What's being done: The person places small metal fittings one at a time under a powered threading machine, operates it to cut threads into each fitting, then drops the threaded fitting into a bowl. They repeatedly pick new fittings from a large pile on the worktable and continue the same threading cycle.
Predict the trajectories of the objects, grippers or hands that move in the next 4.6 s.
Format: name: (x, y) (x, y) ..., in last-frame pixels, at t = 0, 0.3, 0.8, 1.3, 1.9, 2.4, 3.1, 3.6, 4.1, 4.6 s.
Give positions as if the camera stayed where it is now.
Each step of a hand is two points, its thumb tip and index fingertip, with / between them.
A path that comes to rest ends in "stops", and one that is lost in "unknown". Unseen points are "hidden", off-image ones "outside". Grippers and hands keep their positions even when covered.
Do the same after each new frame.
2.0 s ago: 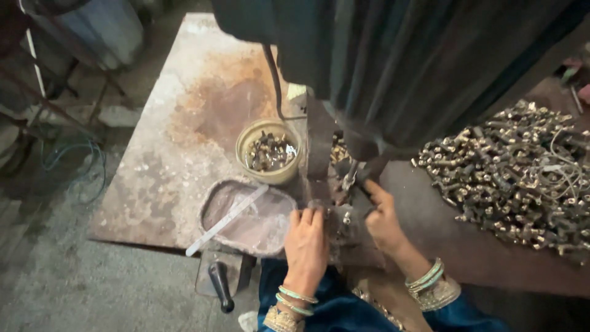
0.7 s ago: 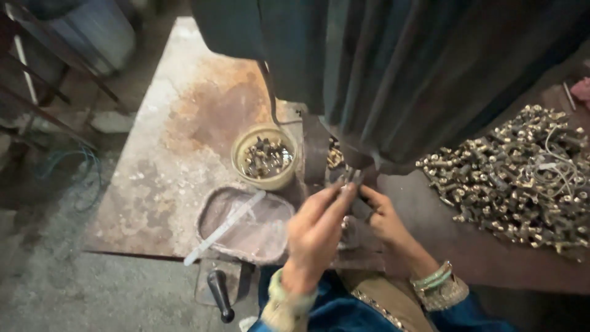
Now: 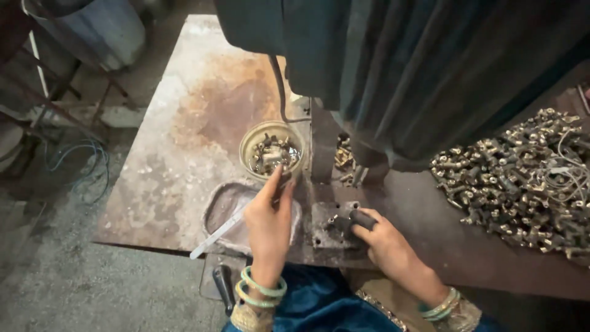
black-handled holding tool: (354, 221) (360, 214) (359, 193) (364, 186) (356, 196) (352, 193) (360, 197) (354, 196) stops
small brass fitting: (347, 219) (346, 215) (342, 190) (359, 177) (347, 188) (345, 186) (350, 187) (343, 187) (345, 186) (347, 182)
small metal pin: hidden hidden hidden hidden (374, 239) (330, 237) (276, 234) (298, 237) (325, 226) (321, 229)
left hand: (290, 185)/(280, 165) (349, 229)/(340, 209) (336, 221)/(333, 206) (474, 222)/(477, 213) (366, 268)/(379, 248) (367, 243)/(369, 222) (274, 249)/(278, 236) (292, 246)/(292, 239) (334, 247)/(331, 239) (325, 232)/(324, 213)
right hand: (376, 248)/(354, 227) (368, 236)/(356, 206) (382, 204)/(368, 185) (371, 206)/(358, 180) (352, 204)/(337, 191) (351, 199)/(338, 185) (362, 215)/(346, 190) (366, 218)/(346, 189) (355, 205)/(341, 188) (357, 205)/(342, 191)

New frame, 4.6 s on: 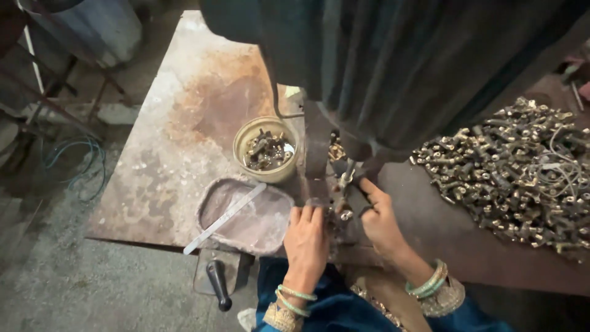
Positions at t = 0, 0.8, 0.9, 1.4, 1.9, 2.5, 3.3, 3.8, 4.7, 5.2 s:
black-handled holding tool: (354, 189) (356, 190) (354, 192) (360, 217) (355, 214) (351, 194) (352, 194) (355, 191) (352, 184) (353, 181)
small brass fitting: (346, 178) (349, 178) (347, 181) (346, 204) (292, 168) hidden hidden hidden hidden hidden
small brass fitting: (346, 217) (346, 217) (346, 217) (346, 217) (345, 200) (343, 179) (339, 180) (342, 176) (342, 172) (336, 179)
small brass fitting: hidden hidden hidden hidden hidden hidden hidden (455, 186) (398, 211) (396, 237)
left hand: (323, 229)/(322, 209) (315, 237)/(309, 220) (316, 237)/(309, 221) (316, 219)/(326, 197) (301, 192)/(294, 175) (341, 192)/(328, 172) (455, 201)/(459, 191) (452, 207)/(458, 192) (388, 222)/(386, 217) (372, 246)/(379, 229)
right hand: (355, 202)/(340, 187) (359, 206)/(342, 189) (360, 208)/(341, 188) (362, 219)/(354, 201) (380, 243)/(356, 219) (345, 199)/(340, 182) (360, 204)/(350, 188) (366, 206)/(351, 182) (363, 203)/(356, 176) (353, 187)/(338, 178)

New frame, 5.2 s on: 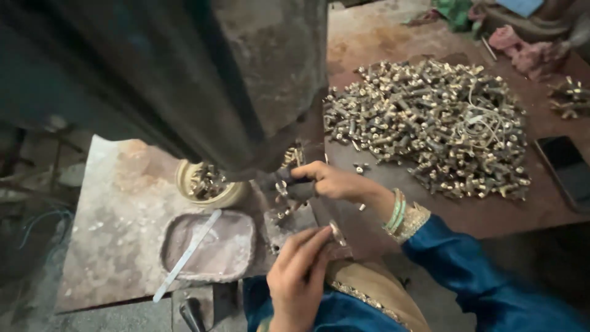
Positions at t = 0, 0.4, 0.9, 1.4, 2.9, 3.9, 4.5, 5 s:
black-handled holding tool: (297, 186) (297, 189) (300, 187) (304, 191) (298, 198) (300, 195) (301, 198) (311, 187)
small brass fitting: (281, 188) (281, 186) (282, 183) (282, 187) (279, 192) (282, 185) (284, 189) (295, 179)
small brass fitting: (336, 231) (296, 239) (294, 236) stops
small metal pin: hidden (336, 228) (336, 228) hidden (255, 257) (288, 240) (277, 228) hidden
left hand: (320, 245)/(322, 227) (295, 240)/(291, 218) (323, 238)/(324, 219) (338, 245)/(338, 225) (252, 273)/(253, 263) (298, 247)/(294, 238) (284, 241)/(276, 224) (240, 211)/(209, 189)
right hand: (297, 192)/(283, 187) (293, 196)/(279, 190) (304, 197)/(285, 188) (299, 198)/(284, 187) (300, 209)/(284, 194) (302, 204)/(285, 189) (300, 203)/(286, 197) (323, 200)/(306, 177)

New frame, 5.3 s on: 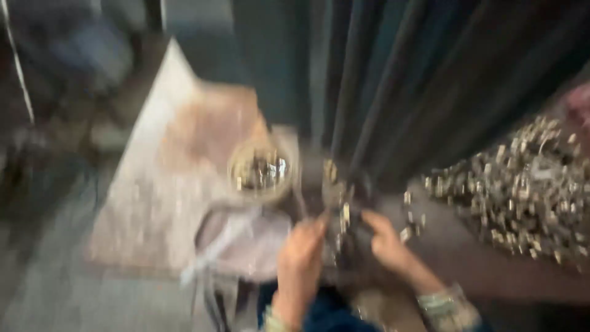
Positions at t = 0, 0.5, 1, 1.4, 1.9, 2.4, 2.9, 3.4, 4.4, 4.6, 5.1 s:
black-handled holding tool: (360, 231) (355, 237) (360, 242) (355, 226) (359, 234) (350, 251) (355, 235) (349, 225) (351, 215) (354, 218) (352, 221)
small brass fitting: (346, 218) (342, 224) (347, 232) (345, 214) (348, 223) (288, 198) hidden hidden hidden hidden hidden
small brass fitting: (339, 245) (339, 245) (339, 245) (339, 245) (339, 245) (340, 236) (341, 226) (328, 224) (337, 214) stops
small brass fitting: (413, 228) (413, 228) (413, 228) (413, 228) (413, 228) (413, 228) (413, 228) (413, 228) (355, 256) (343, 261) (336, 258)
small metal pin: hidden hidden hidden hidden hidden hidden hidden hidden (390, 252) (390, 252) (322, 266)
left hand: (318, 245)/(327, 224) (317, 246)/(319, 232) (316, 249)/(321, 226) (305, 229)/(298, 201) (317, 236)/(322, 215) (288, 207)/(283, 190) (344, 240)/(336, 221) (340, 273)/(345, 264) (348, 283)/(359, 258) (332, 272)/(339, 245) (366, 285)/(367, 266)
right hand: (372, 238)/(367, 215) (349, 243)/(343, 222) (355, 246)/(352, 226) (351, 228)/(341, 212) (357, 242)/(350, 222) (376, 282)/(353, 262) (350, 245)/(339, 226) (349, 231)/(337, 221) (349, 222)/(335, 215) (347, 224)/(333, 219) (353, 230)/(334, 214)

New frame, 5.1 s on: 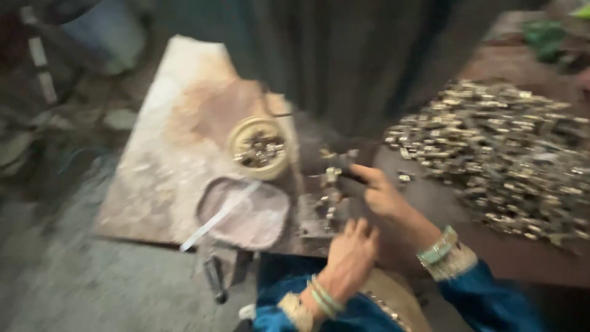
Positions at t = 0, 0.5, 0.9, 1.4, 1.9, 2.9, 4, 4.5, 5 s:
black-handled holding tool: (348, 182) (350, 189) (352, 186) (348, 181) (347, 183) (347, 190) (346, 209) (354, 189) (345, 192)
small brass fitting: (332, 175) (336, 178) (337, 172) (335, 169) (335, 171) (336, 177) (270, 166) hidden hidden
small brass fitting: (330, 219) (330, 219) (330, 219) (330, 219) (330, 219) (330, 219) hidden (343, 174) (332, 182)
small metal pin: (311, 213) (254, 225) (263, 227) (311, 220) (307, 222) (297, 211) hidden hidden hidden
left hand: (361, 244)/(363, 226) (266, 238)/(272, 228) (266, 236)/(269, 228) (319, 240)/(316, 234) (317, 229)/(312, 227) (310, 230)/(302, 213) (277, 175)/(276, 162) (327, 189)/(322, 171) (403, 190)/(404, 186)
right hand: (348, 190)/(331, 175) (357, 207)/(338, 182) (352, 198)/(338, 181) (348, 196)/(333, 177) (349, 195)/(336, 180) (354, 205)/(335, 188) (366, 233)/(346, 214) (351, 192)/(347, 179) (344, 205)/(333, 192)

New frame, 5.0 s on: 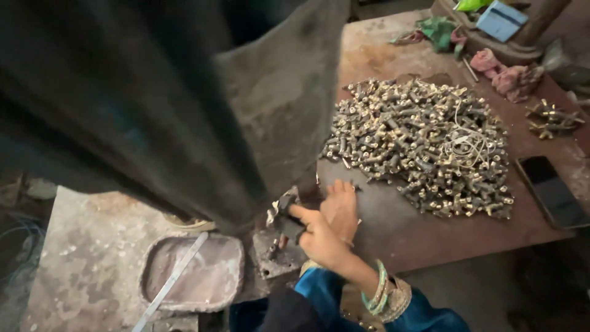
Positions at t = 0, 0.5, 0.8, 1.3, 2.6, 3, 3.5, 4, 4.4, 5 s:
black-handled holding tool: (289, 219) (285, 204) (285, 214) (284, 207) (293, 216) (289, 214) (287, 211) (287, 208) (293, 210) (299, 213)
small brass fitting: (274, 213) (269, 207) (267, 216) (268, 207) (277, 209) (273, 207) (271, 205) (272, 200) (279, 202) (282, 205)
small brass fitting: (354, 188) (308, 261) (302, 253) (293, 243) (270, 259) stops
small metal pin: (315, 246) (315, 246) (315, 246) hidden (191, 301) (241, 287) (243, 286) (238, 276) hidden hidden
left hand: (347, 199)/(348, 194) (313, 271)/(313, 256) (297, 275)/(307, 249) (311, 260)/(309, 236) (221, 281)/(219, 274) (271, 285)/(267, 278) (280, 277)/(274, 269) (279, 261)/(271, 257) (267, 255)/(261, 239) (222, 268)/(193, 271)
right hand: (291, 234)/(278, 222) (282, 214)/(266, 211) (289, 213)/(275, 198) (279, 214)/(263, 202) (295, 226)/(277, 212) (295, 228)/(274, 211) (296, 226)/(271, 206) (291, 221)/(274, 210) (297, 220)/(283, 210) (310, 224)/(287, 205)

